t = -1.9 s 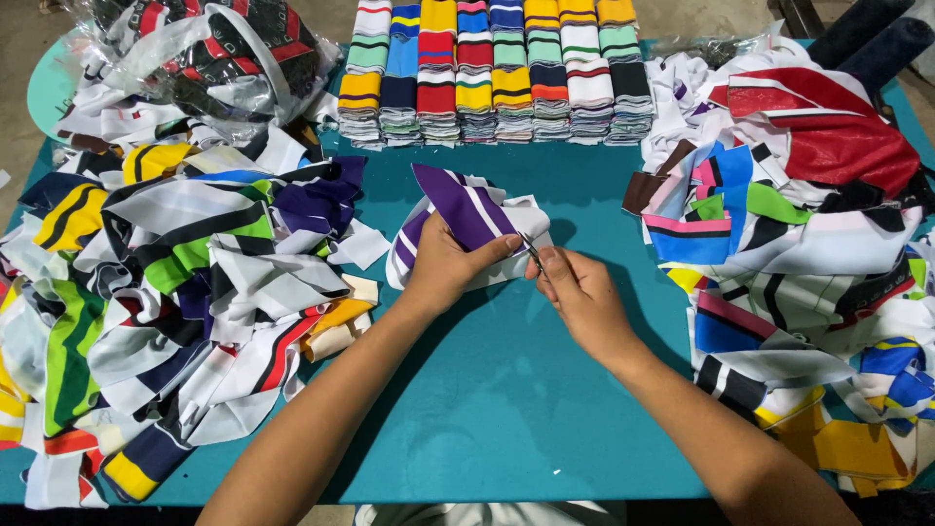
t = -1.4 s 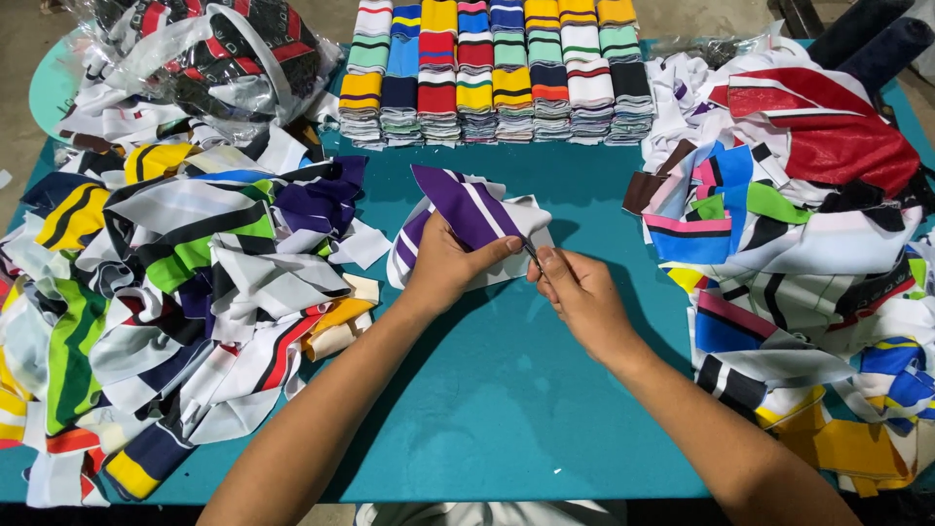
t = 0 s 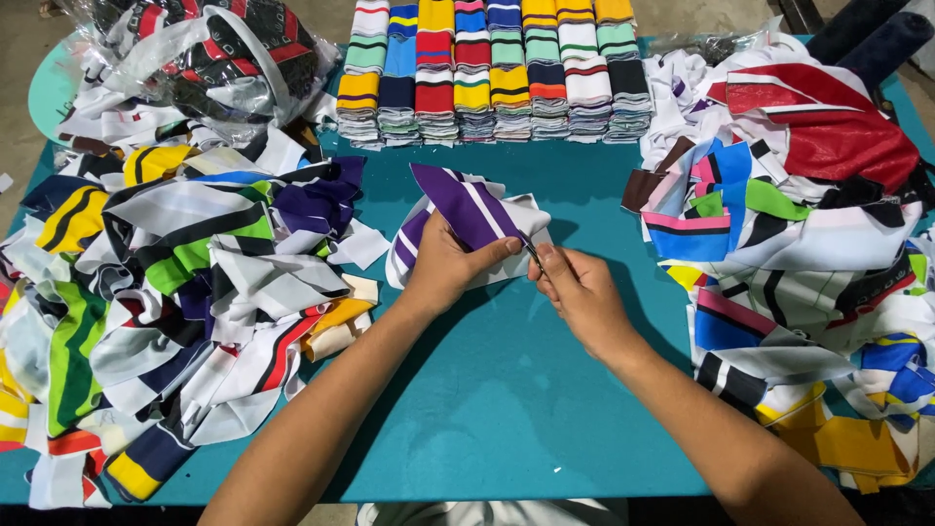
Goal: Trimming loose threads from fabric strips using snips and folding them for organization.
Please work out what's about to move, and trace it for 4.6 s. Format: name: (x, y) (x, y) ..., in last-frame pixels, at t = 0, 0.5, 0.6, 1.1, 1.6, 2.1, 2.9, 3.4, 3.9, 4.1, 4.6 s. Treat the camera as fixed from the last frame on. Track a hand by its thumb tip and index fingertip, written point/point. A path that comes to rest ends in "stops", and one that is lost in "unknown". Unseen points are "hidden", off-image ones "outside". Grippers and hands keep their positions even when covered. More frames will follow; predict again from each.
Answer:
left hand: (516, 247)/(485, 199) (517, 246)/(484, 195) (516, 247)/(483, 198) (520, 240)/(478, 189) (523, 252)/(488, 199) (522, 249)/(486, 197) (522, 249)/(490, 199) (526, 258)/(500, 208) stops

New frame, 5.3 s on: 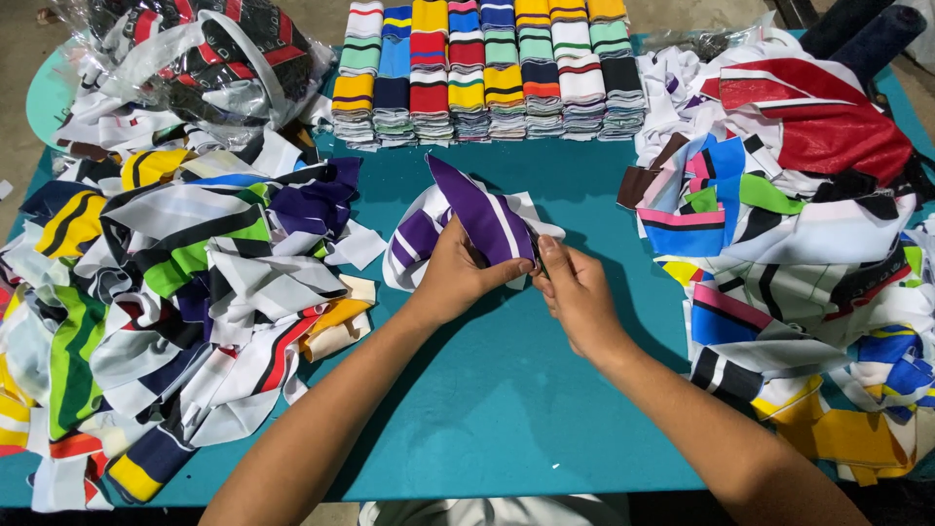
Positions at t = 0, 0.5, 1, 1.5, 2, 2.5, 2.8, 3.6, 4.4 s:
purple and white striped fabric strip: (486, 225) (485, 224) (504, 245) (514, 249) (513, 254) (506, 301) (551, 251) (570, 273) (496, 234)
thread snips with red handle: (536, 256) (536, 260) (567, 241) (594, 233) (582, 248) (585, 338) (598, 312) (623, 258) (573, 207)
left hand: (525, 267)/(506, 222) (523, 261)/(499, 213) (536, 294)/(532, 284) (510, 224)/(523, 266) (506, 230)/(516, 242) (419, 177)/(403, 151) (366, 160)/(353, 153) (492, 251)/(544, 328) (513, 233)/(507, 229)
right hand: (546, 240)/(530, 277) (545, 238)/(529, 279) (537, 245)/(539, 255) (555, 249)/(556, 231) (538, 281)/(535, 251) (561, 375)/(553, 367) (620, 358)/(610, 335) (588, 300)/(570, 251) (538, 230)/(540, 219)

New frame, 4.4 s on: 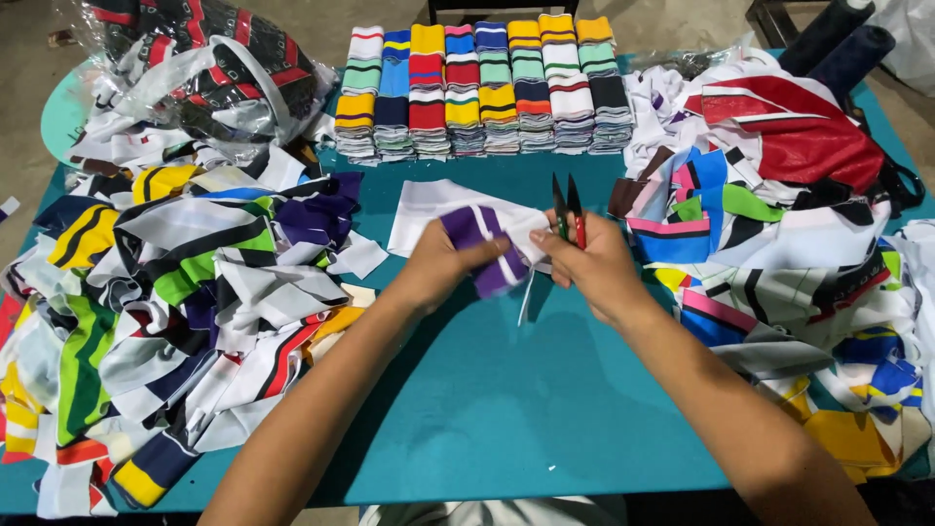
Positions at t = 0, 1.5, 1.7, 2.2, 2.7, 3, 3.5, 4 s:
purple and white striped fabric strip: (497, 243) (478, 219) (477, 219) (485, 227) stops
thread snips with red handle: (570, 216) (515, 244) (535, 240) (515, 256) stops
left hand: (513, 241)/(507, 237) (473, 218)/(464, 205) (477, 225)/(468, 212) (505, 245)/(490, 224) (508, 250)/(495, 223) (508, 251)/(495, 224) (505, 249)/(496, 223) (511, 257)/(502, 228)
right hand: (536, 239)/(538, 228) (533, 241)/(514, 279) (545, 234)/(521, 267) (520, 239)/(520, 292) (518, 239)/(516, 286) (519, 239)/(518, 283) stops

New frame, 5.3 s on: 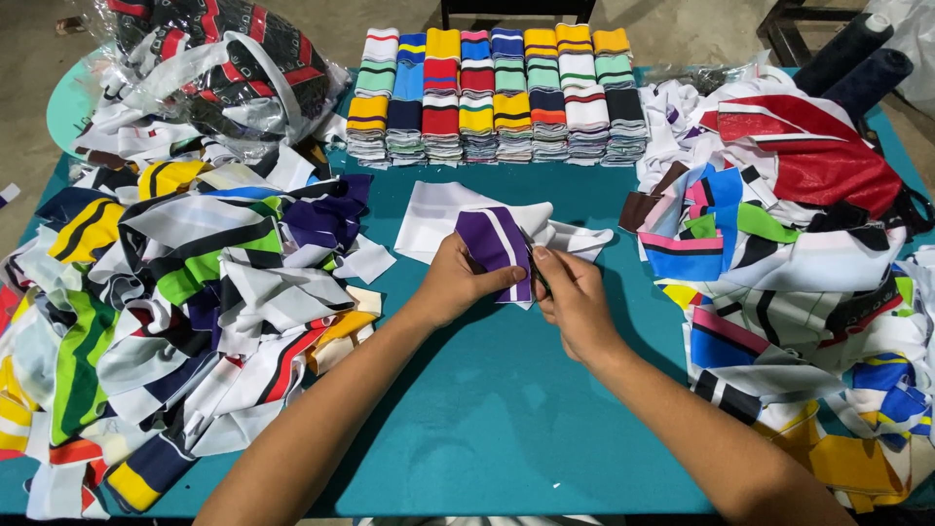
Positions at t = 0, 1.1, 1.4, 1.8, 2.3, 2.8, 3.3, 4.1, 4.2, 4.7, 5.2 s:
purple and white striped fabric strip: (503, 241) (505, 243) (504, 241) (496, 230) (517, 248) (531, 258) (543, 273) (534, 270) (532, 272) (511, 229) (539, 256)
thread snips with red handle: (533, 263) (536, 262) (532, 257) (579, 239) (582, 235) (617, 287) (593, 241) (586, 244) (585, 237) (584, 255) (597, 231)
left hand: (525, 276)/(521, 239) (525, 278)/(525, 247) (524, 274)/(521, 244) (511, 261)/(502, 231) (529, 280)/(525, 262) (468, 250)/(474, 172) (533, 266)/(508, 297) (526, 256)/(530, 249) (517, 246)/(522, 248) (476, 226)/(493, 230) (508, 238)/(520, 268)
right hand: (537, 242)/(535, 291) (536, 242)/(534, 288) (536, 244)/(536, 289) (562, 237)/(557, 244) (552, 252)/(553, 240) (601, 323)/(592, 280) (553, 269)/(568, 270) (539, 270)/(554, 266) (549, 261)/(561, 261) (558, 281)/(571, 279) (575, 269)/(567, 255)

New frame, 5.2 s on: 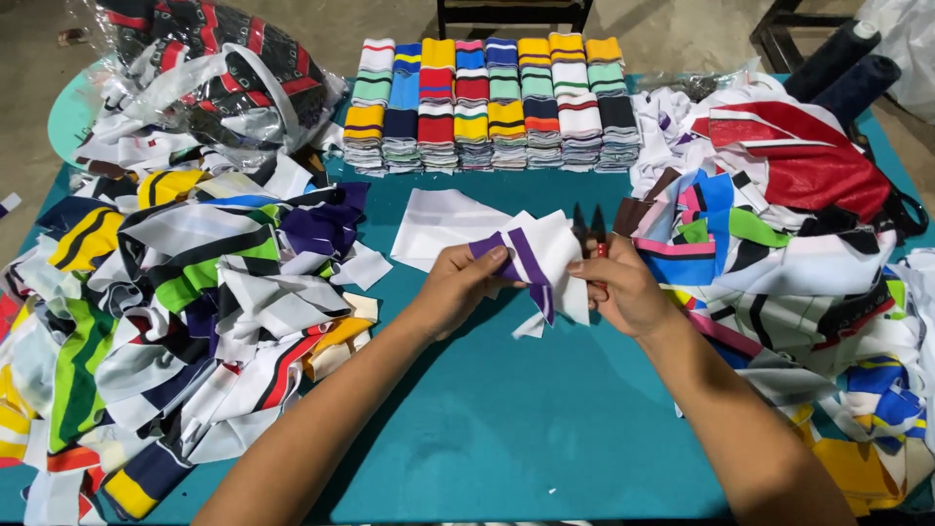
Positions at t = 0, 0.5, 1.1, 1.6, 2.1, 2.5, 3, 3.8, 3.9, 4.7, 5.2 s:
purple and white striped fabric strip: (535, 260) (486, 236) (489, 229) (502, 239) stops
thread snips with red handle: (592, 235) (535, 248) (532, 267) (540, 263) (534, 260) stops
left hand: (504, 243)/(516, 272) (474, 210)/(473, 223) (500, 233)/(485, 216) (525, 256)/(508, 232) (499, 229)/(492, 247) (502, 230)/(482, 244) (504, 244)/(479, 229) (505, 241)/(474, 227) (503, 241)/(473, 226) (508, 252)/(480, 228) (505, 249)/(476, 230)
right hand: (571, 273)/(563, 259) (551, 242)/(525, 267) (536, 240)/(523, 298) (549, 240)/(533, 292) (540, 245)/(533, 295) stops

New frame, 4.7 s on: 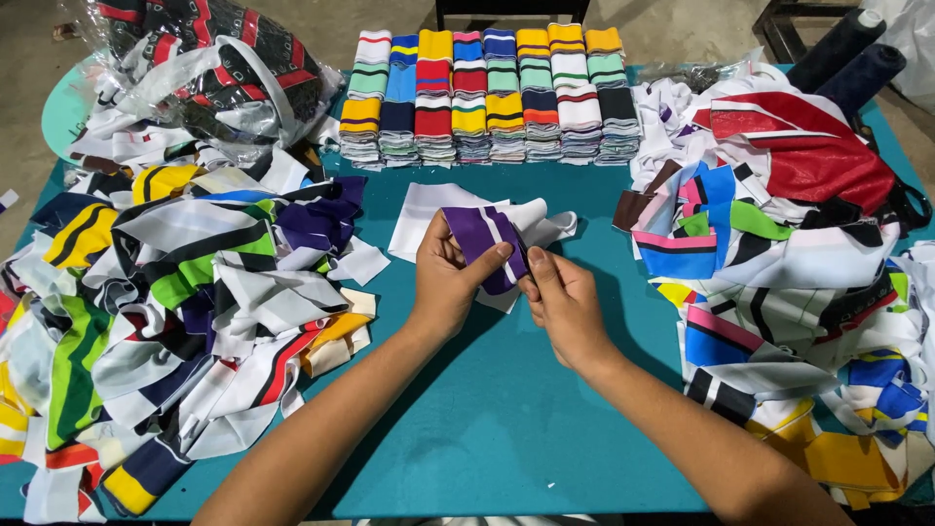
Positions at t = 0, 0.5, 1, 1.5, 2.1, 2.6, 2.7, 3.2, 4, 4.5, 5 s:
thread snips with red handle: (524, 256) (525, 256) (533, 255) (559, 227) (599, 223) (553, 237) (538, 248) (521, 254) stops
left hand: (506, 247)/(477, 223) (502, 245)/(473, 226) (483, 232)/(465, 226) (468, 222)/(491, 224) (496, 232)/(499, 231) (493, 242)/(476, 208) (493, 245)/(471, 204) (496, 253)/(468, 205) stops
right hand: (534, 246)/(528, 290) (536, 244)/(527, 294) (546, 246)/(523, 279) (552, 236)/(544, 256) (566, 246)/(567, 231) (558, 226)/(547, 262) (549, 232)/(545, 283) (531, 240)/(533, 294) (528, 244)/(533, 293) stops

